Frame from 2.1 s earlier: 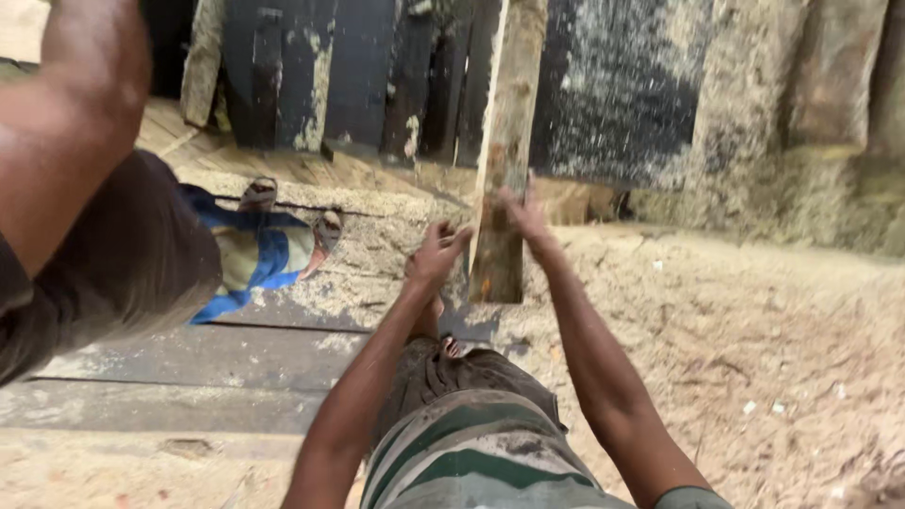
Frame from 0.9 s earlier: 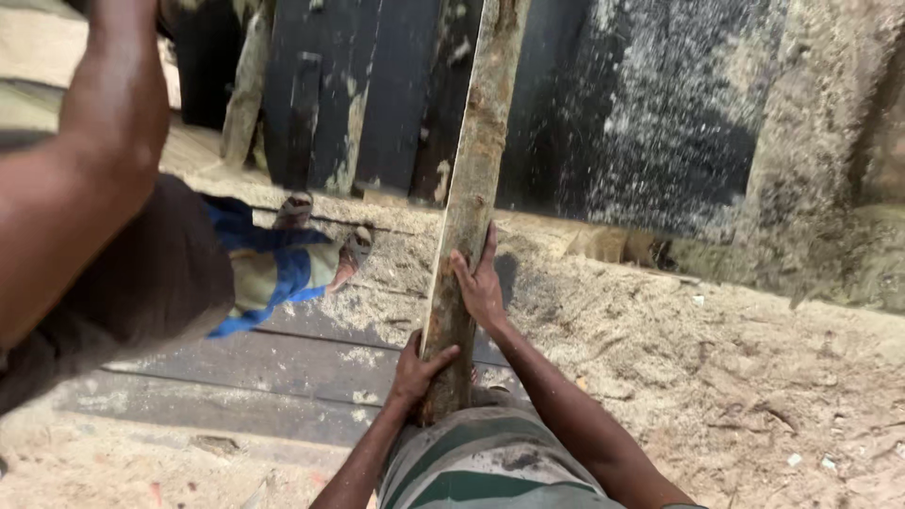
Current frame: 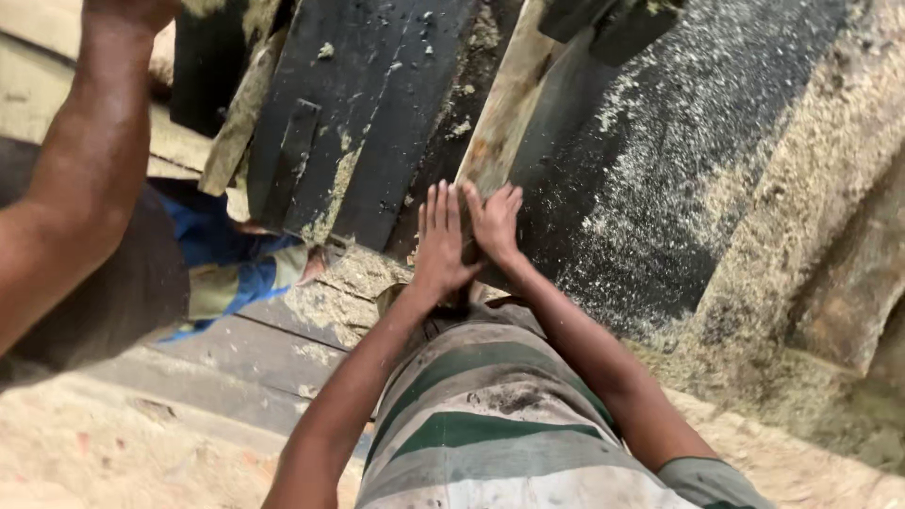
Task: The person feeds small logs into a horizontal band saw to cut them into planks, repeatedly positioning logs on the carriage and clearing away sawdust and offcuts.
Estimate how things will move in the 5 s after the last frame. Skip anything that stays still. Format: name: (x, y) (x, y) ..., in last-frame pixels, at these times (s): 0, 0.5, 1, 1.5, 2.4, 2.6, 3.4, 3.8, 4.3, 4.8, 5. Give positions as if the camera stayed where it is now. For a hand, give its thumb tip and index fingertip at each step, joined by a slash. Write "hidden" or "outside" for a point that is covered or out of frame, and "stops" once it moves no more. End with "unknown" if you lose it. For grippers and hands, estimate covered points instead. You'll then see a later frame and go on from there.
slim partly sawn log: (502, 120) (498, 64) (525, 49) (609, 19) outside outside hidden hidden hidden hidden hidden
greenish-brown bark log: (855, 283) (855, 283) (855, 283) (855, 283) (898, 240) (898, 191) (807, 278) (716, 235) (689, 205) (667, 198) (651, 231)
left hand: (492, 260)/(451, 187) (525, 160)/(479, 84) (418, 325)/(399, 304) (514, 447)/(535, 439) (482, 409)/(482, 411) (484, 389)/(478, 384) (709, 430)/(666, 433) (586, 356)/(551, 356) (577, 351)/(560, 344) (596, 357)/(569, 327) (582, 362)/(565, 338)
right hand: (467, 189)/(508, 183) (513, 188)/(515, 178) (562, 74)/(569, 78) (638, 276)/(634, 267) (773, 317)/(770, 328) (777, 281)/(794, 288) (650, 429)/(714, 412) (636, 380)/(656, 367) (594, 361)/(606, 350) (590, 328)/(624, 302) (572, 331)/(608, 307)

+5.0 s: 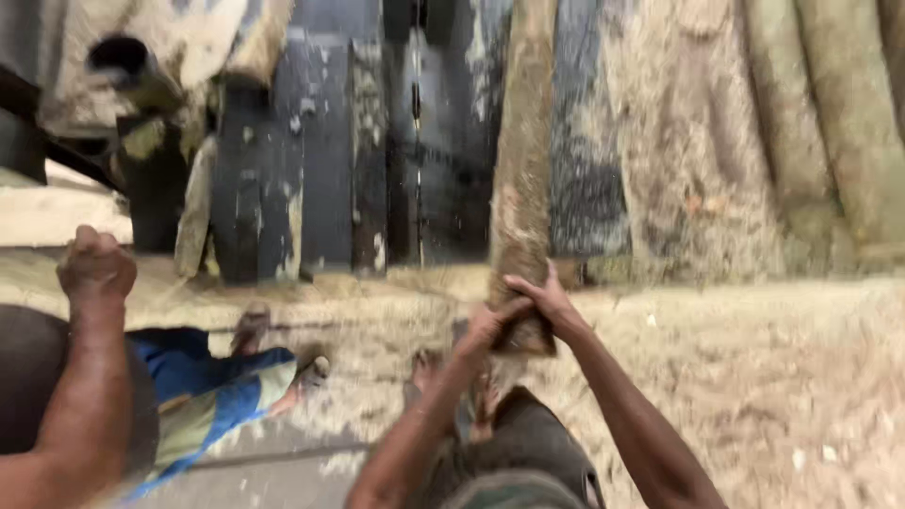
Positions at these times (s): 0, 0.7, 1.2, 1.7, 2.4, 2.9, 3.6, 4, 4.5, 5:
greenish-brown bark log: (525, 170) (445, 307) (431, 293) (432, 261) (433, 238) (432, 226) (431, 148) (432, 122) (435, 123) (434, 110)
left hand: (528, 298)/(520, 294) outside/(444, 481) (469, 491)/(448, 459) (466, 454)/(450, 429) (465, 414)/(442, 387) (466, 386)/(443, 360) (480, 302)/(426, 281) (477, 250)/(429, 237) (466, 193)/(423, 189) (435, 220)/(420, 184)
right hand: (509, 277)/(543, 254) (448, 486)/(481, 438) (446, 466)/(479, 416) (447, 431)/(480, 382) (442, 391)/(475, 344) (448, 367)/(484, 321) (442, 265)/(477, 226) (438, 212)/(475, 178) (433, 163)/(476, 137) (463, 163)/(479, 152)

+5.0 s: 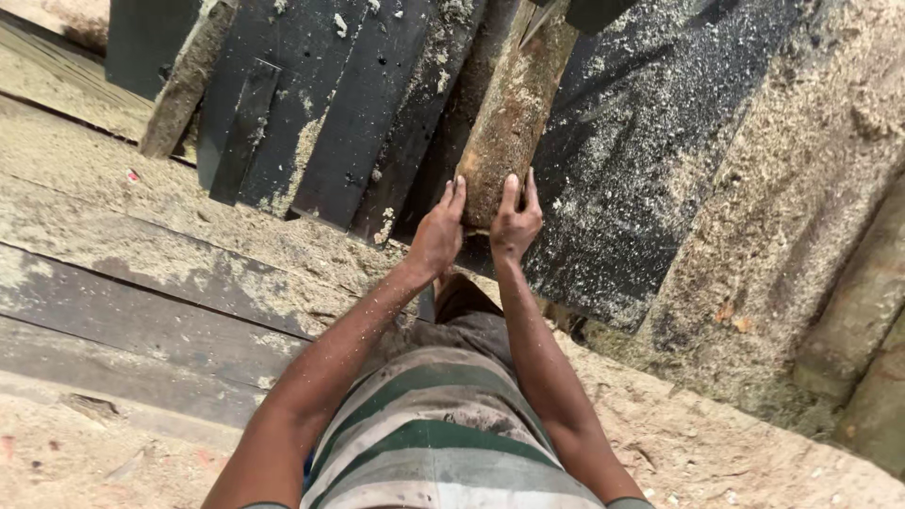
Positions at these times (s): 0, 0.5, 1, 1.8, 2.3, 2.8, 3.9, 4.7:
greenish-brown bark log: (513, 113) (511, 99) (503, 85) (543, 74) (573, 66) (480, 259) (353, 455) (366, 387)
left hand: (451, 223)/(454, 177) (459, 174)/(463, 130) (434, 261)/(434, 241) (331, 391)/(326, 391) (280, 408)/(265, 408) (406, 394)/(382, 338) outside outside/(300, 431)
right hand: (512, 179)/(531, 170) (525, 134)/(539, 127) (534, 86)/(544, 82) (511, 204)/(555, 177) (656, 402)/(691, 432) (499, 380)/(486, 375) outside/(377, 470) (349, 425)/(398, 387)

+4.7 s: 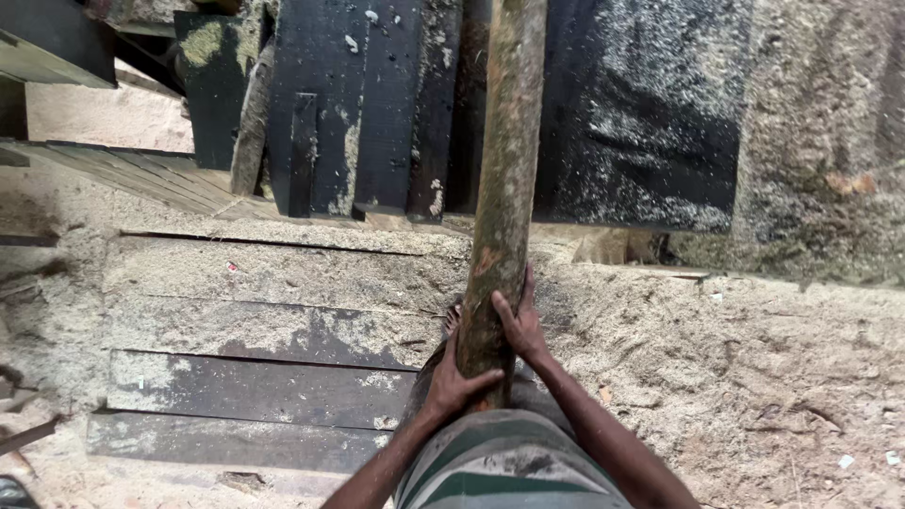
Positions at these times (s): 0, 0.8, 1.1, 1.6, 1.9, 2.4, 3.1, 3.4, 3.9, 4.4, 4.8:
greenish-brown bark log: (505, 198) (521, 100) (527, 111) (561, 103) (588, 105) (602, 69) (700, 54) (700, 54) (627, 219) (588, 386) (517, 364)
left hand: (498, 378)/(454, 322) (521, 248)/(463, 192) (531, 194)/(473, 139) (488, 207)/(475, 188) (463, 348)/(454, 347) (421, 411)/(421, 413) (419, 434)/(417, 429) (401, 387)/(406, 373) (590, 256)/(571, 253) (503, 484)/(485, 441) (474, 474)/(459, 440)
right hand: (496, 297)/(531, 263) (511, 157)/(546, 128) (525, 97)/(560, 77) (537, 167)/(552, 146) (571, 130)/(586, 109) (590, 64)/(604, 49) (660, 267)/(707, 258) (697, 374)/(732, 386) (642, 373)/(663, 370) (517, 358)/(560, 326) (476, 351)/(524, 318)

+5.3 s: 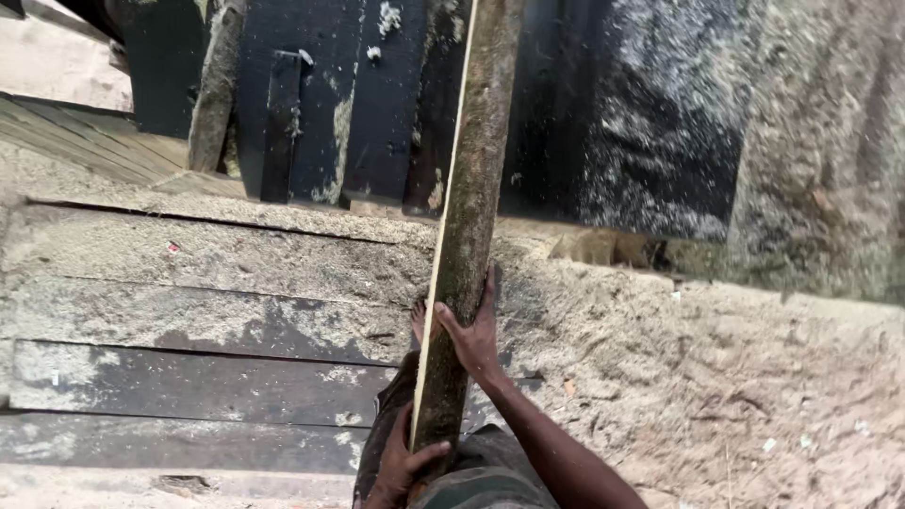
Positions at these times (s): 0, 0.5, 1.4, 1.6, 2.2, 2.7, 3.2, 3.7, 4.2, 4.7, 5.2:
greenish-brown bark log: (468, 226) (464, 113) outside outside outside outside hidden hidden (738, 81) (571, 254) (541, 284)
left hand: (449, 443)/(425, 400) (450, 364)/(426, 329) (423, 179)/(414, 159) (416, 147)/(415, 134) (371, 47)/(377, 42) outside (351, 281)/(360, 287) (373, 302)/(373, 308) (372, 344)/(361, 340) (508, 339)/(502, 322) (537, 428)/(467, 368)
right hand: (436, 311)/(497, 263) (426, 290)/(482, 253) (418, 117)/(473, 112) (410, 90)/(476, 73) (510, 175)/(523, 162) (549, 121)/(576, 61) (525, 183)/(574, 146) (568, 142)/(612, 118) (554, 225)/(612, 185) (536, 310)/(537, 306) (501, 329)/(466, 335)

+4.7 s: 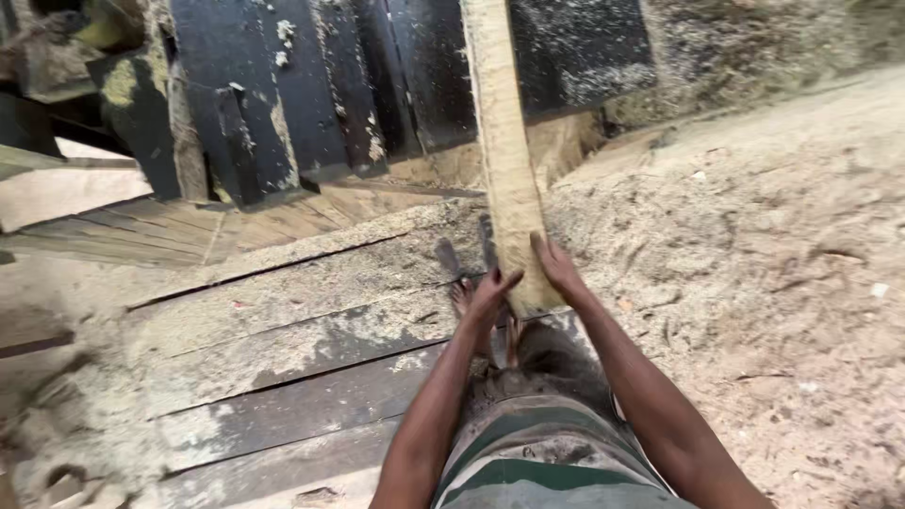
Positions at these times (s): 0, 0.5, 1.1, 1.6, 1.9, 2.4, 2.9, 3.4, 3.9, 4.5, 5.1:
greenish-brown bark log: (506, 156) (475, 192) (447, 213) (432, 171) (408, 112) outside outside outside outside stops
left hand: (521, 271)/(514, 258) (563, 336)/(478, 304) (480, 358)/(485, 356) (471, 332)/(469, 323) (447, 271)/(457, 268) (431, 195)/(384, 157) (386, 124)/(379, 76) (364, 8)/outside outside (563, 171)/(553, 164) (650, 97)/(676, 137)
right hand: (537, 233)/(542, 231) (510, 262)/(485, 282) (492, 327)/(491, 316) (492, 311)/(494, 298) (468, 248)/(474, 238) (415, 129)/(432, 130) (394, 35)/(414, 35) (519, 69)/(518, 67) (613, 174)/(608, 169) (733, 98)/(723, 106) (659, 135)/(723, 103)

